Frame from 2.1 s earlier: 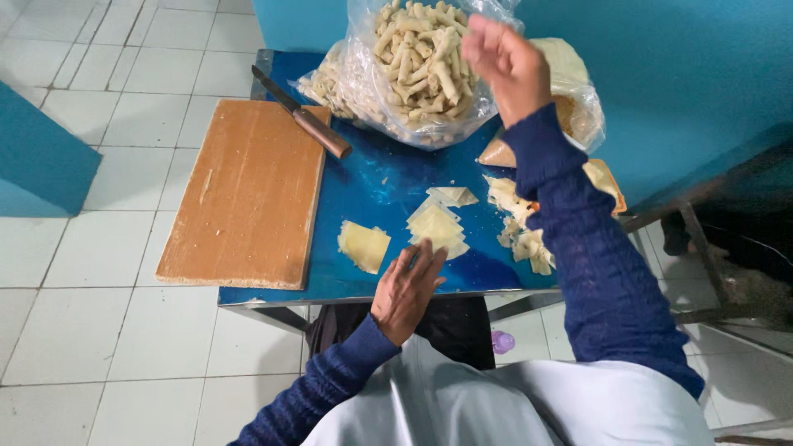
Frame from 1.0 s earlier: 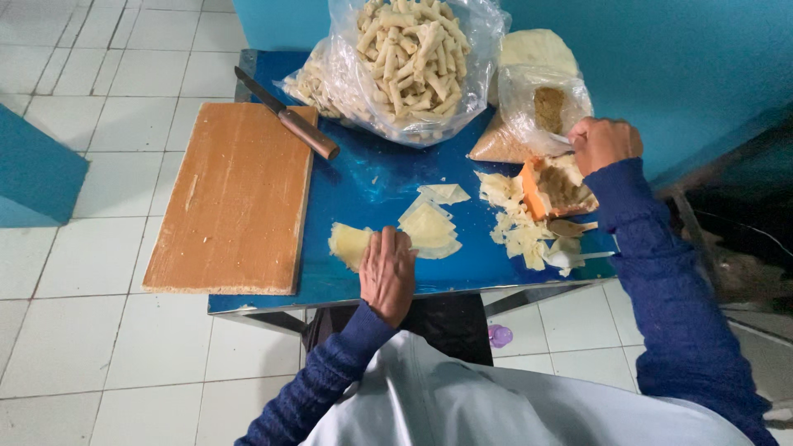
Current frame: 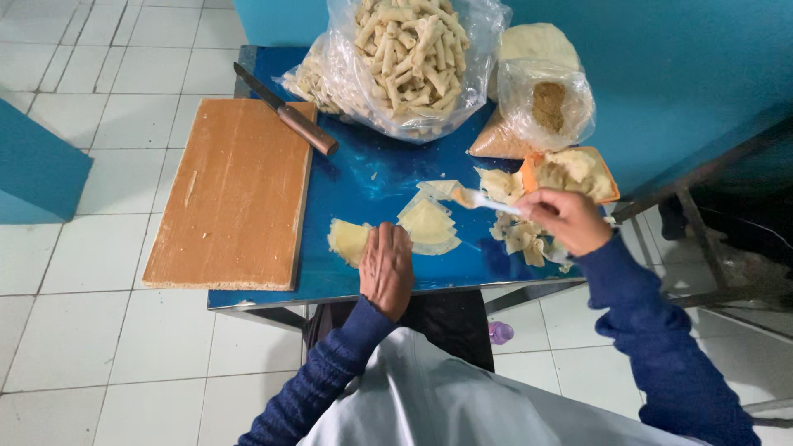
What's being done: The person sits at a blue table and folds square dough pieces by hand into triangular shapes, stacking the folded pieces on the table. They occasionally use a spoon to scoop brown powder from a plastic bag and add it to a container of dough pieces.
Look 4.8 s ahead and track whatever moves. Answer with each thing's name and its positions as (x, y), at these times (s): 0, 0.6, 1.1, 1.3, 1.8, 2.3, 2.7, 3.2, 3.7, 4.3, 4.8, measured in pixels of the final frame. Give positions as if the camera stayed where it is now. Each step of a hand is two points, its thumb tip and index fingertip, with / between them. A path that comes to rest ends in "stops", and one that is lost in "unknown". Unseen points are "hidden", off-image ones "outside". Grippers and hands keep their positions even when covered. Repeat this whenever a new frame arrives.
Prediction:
white plastic spoon: (486, 202) (453, 243) (469, 238) (559, 136) (553, 124) stops
thin dough wrapper: (429, 224) (429, 224) (429, 224) (429, 224) (429, 224) (431, 230) (428, 229) (429, 225) (429, 226) (428, 221) (437, 207)
left hand: (404, 244)/(403, 238) (411, 246)/(407, 240) (404, 244)/(412, 233) (410, 246)/(417, 233) (413, 240)/(417, 234) (419, 236)/(417, 231) (428, 262)/(425, 234) (423, 226)/(425, 224) (426, 230)/(424, 231) (422, 220)/(420, 224) (423, 259)/(425, 236)
right hand: (524, 212)/(517, 208) (488, 259)/(481, 245) (506, 251)/(497, 238) (590, 160)/(591, 168) (461, 249)/(464, 239) (450, 251)/(444, 235) (448, 245)/(444, 238) (441, 234)/(438, 227) (433, 241)/(435, 232) (434, 236)/(431, 227) (451, 226)/(426, 196)

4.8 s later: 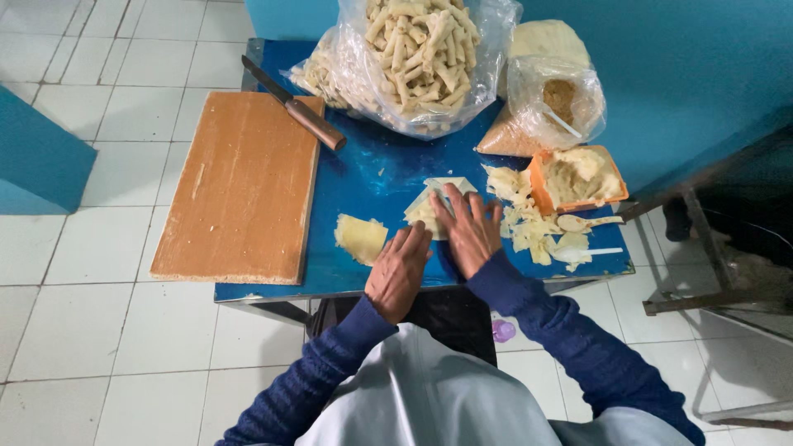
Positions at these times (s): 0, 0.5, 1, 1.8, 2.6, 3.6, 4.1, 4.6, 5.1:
white plastic spoon: (561, 123) (561, 123) (560, 120) (558, 116) (585, 115) (457, 226) (458, 227) (468, 216) (580, 120)
left hand: (428, 256)/(430, 233) (436, 263)/(437, 235) (437, 263)/(439, 234) (434, 260)/(439, 232) (416, 231)/(406, 218) (415, 223)/(413, 209) (416, 223)/(414, 209) stops
right hand: (455, 223)/(432, 193) (432, 200)/(422, 167) outside (573, 111)/(574, 116) (616, 123)/(612, 119) (492, 230)/(491, 225) (498, 235)/(490, 226) (519, 226)/(511, 219) (543, 157)/(537, 145)

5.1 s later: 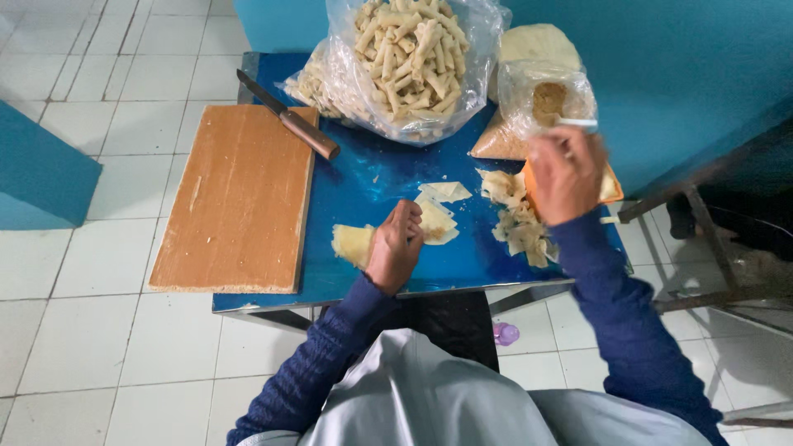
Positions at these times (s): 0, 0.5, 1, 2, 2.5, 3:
left hand: (419, 228)/(418, 215) (422, 247)/(421, 225) (427, 248)/(422, 226) (422, 219)/(429, 213) (430, 221)/(427, 222) (430, 217)/(425, 218)
right hand: (538, 159)/(532, 148) (460, 232)/(465, 228) (455, 241)/(449, 224) (439, 223)/(437, 218) stops

